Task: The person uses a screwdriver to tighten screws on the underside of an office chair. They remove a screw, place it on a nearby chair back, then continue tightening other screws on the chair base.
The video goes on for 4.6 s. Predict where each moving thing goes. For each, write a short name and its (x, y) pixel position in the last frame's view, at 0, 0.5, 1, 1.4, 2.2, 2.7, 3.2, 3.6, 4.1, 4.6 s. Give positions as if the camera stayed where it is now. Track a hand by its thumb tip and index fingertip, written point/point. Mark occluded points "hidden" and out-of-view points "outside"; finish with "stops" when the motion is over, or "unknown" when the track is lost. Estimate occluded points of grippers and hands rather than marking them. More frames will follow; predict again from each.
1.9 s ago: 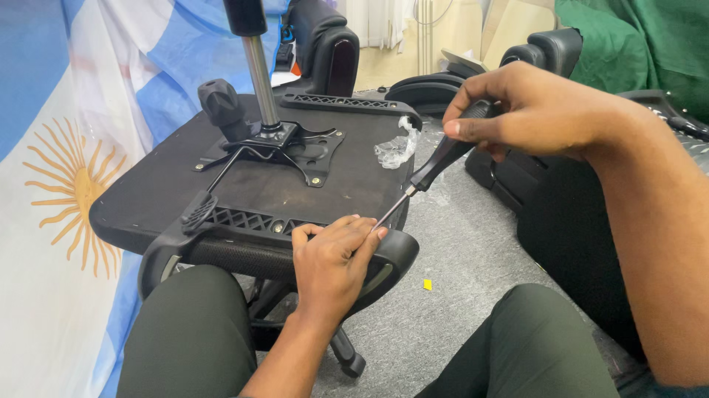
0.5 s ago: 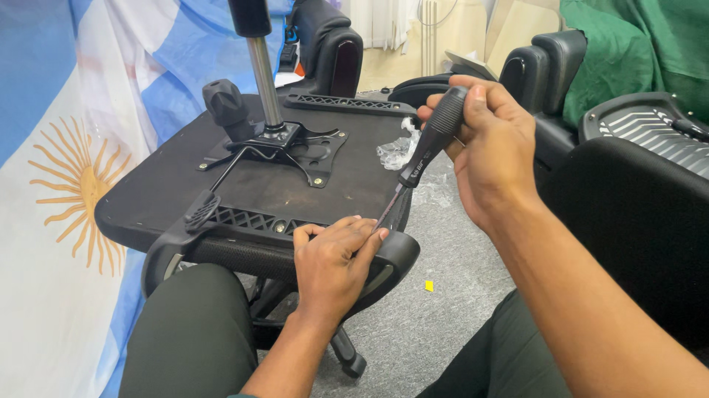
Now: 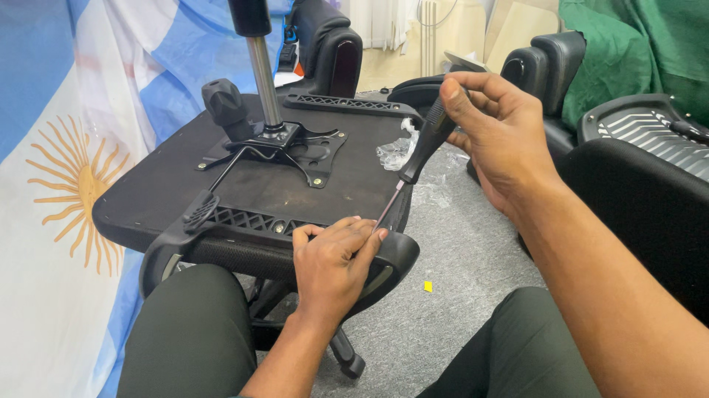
right hand: (450, 90)/(443, 86) (458, 87)/(438, 66) (466, 89)/(454, 76) (453, 99)/(446, 72) (453, 97)/(439, 75) (452, 94)/(443, 73) (448, 88)/(441, 80) (458, 92)/(448, 78) (460, 91)/(445, 74) (447, 89)/(444, 77)

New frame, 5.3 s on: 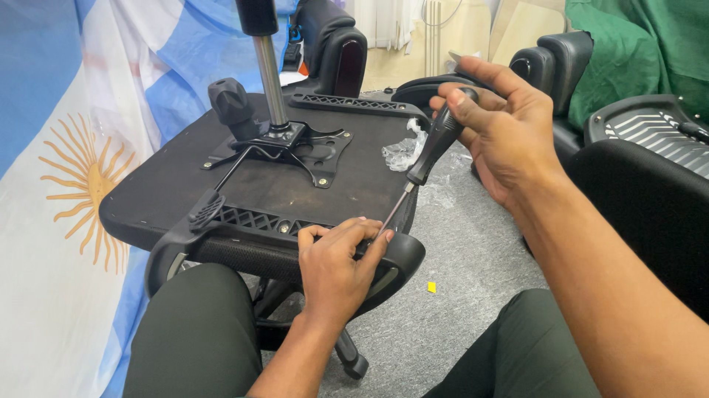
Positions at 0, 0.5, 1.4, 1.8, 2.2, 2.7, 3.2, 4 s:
right hand: (457, 94)/(458, 66) (467, 93)/(449, 70) (470, 97)/(457, 78) (470, 95)/(452, 77) (470, 88)/(455, 80) (471, 105)/(454, 82) (464, 92)/(453, 77) (462, 102)/(452, 76)

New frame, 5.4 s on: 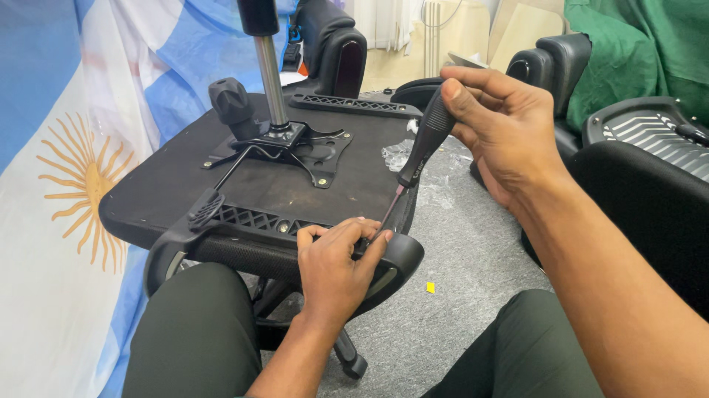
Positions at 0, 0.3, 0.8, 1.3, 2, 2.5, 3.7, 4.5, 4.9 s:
black-handled screwdriver: (417, 163) (422, 163) (440, 181) (435, 175) stops
right hand: (450, 89)/(441, 72) (463, 91)/(453, 76) (456, 92)/(488, 133) (448, 127)/(454, 123) (454, 163)/(435, 140) (453, 148)/(463, 137) (464, 166)/(451, 141) (444, 165)/(433, 141) (446, 159)/(435, 138)

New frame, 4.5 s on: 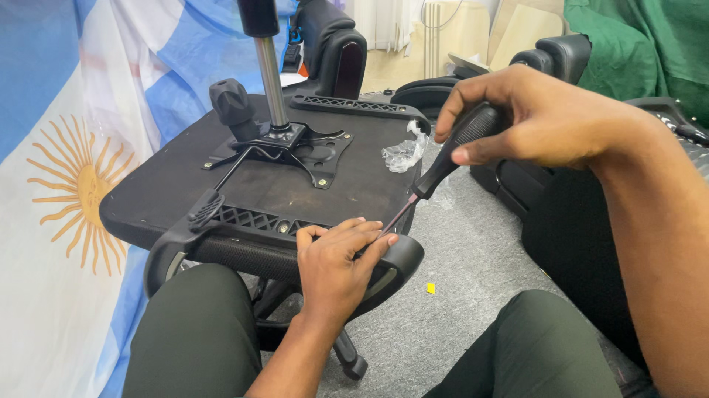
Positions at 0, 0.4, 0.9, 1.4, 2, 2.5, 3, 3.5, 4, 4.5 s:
black-handled screwdriver: (435, 175) (435, 175) (442, 182) (437, 178) (437, 177) (433, 171) (435, 175) (434, 175) (432, 188) (437, 176)
right hand: (444, 165)/(433, 141) (446, 159)/(435, 138) (471, 142)/(476, 145) (454, 160)/(447, 138) (449, 158)/(462, 148) (438, 133)/(456, 132) (459, 133)/(463, 138) (452, 159)/(438, 139) (459, 165)/(449, 151) (457, 142)/(456, 131)

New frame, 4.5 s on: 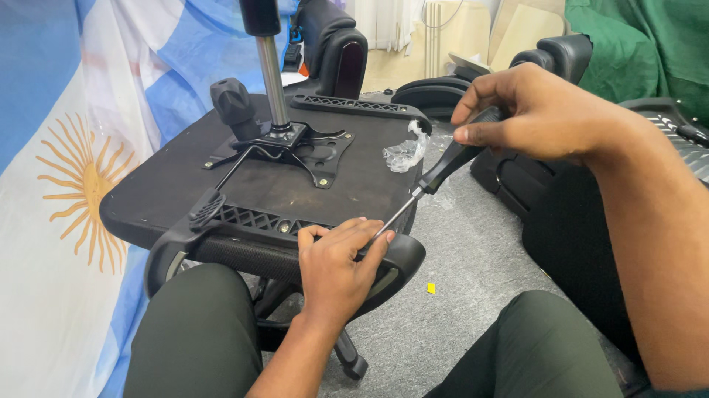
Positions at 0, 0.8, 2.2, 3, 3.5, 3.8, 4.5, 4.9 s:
right hand: (457, 141)/(456, 130) (453, 149)/(455, 137) (459, 149)/(460, 137) (451, 157)/(435, 135) (462, 140)/(467, 135) (457, 143)/(459, 133) (462, 132)/(467, 133) (459, 145)/(460, 139)

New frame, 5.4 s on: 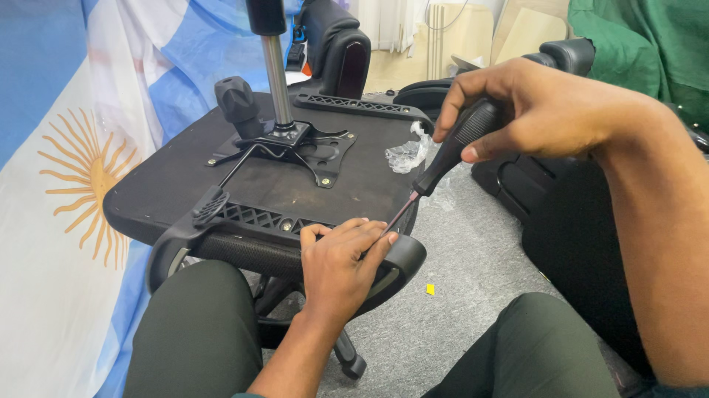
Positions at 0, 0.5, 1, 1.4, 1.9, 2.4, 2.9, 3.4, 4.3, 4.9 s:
black-handled screwdriver: (435, 171) (438, 176) (439, 177) (442, 178) (441, 178) (447, 181) (441, 173) (446, 181) (449, 183) (444, 179)
right hand: (450, 165)/(425, 133) (467, 137)/(466, 135) (465, 163)/(451, 140) (457, 168)/(441, 146) (451, 164)/(443, 153) (469, 143)/(473, 150) (447, 160)/(430, 136) (472, 136)/(481, 152) (462, 149)/(471, 147) (461, 157)/(455, 145)

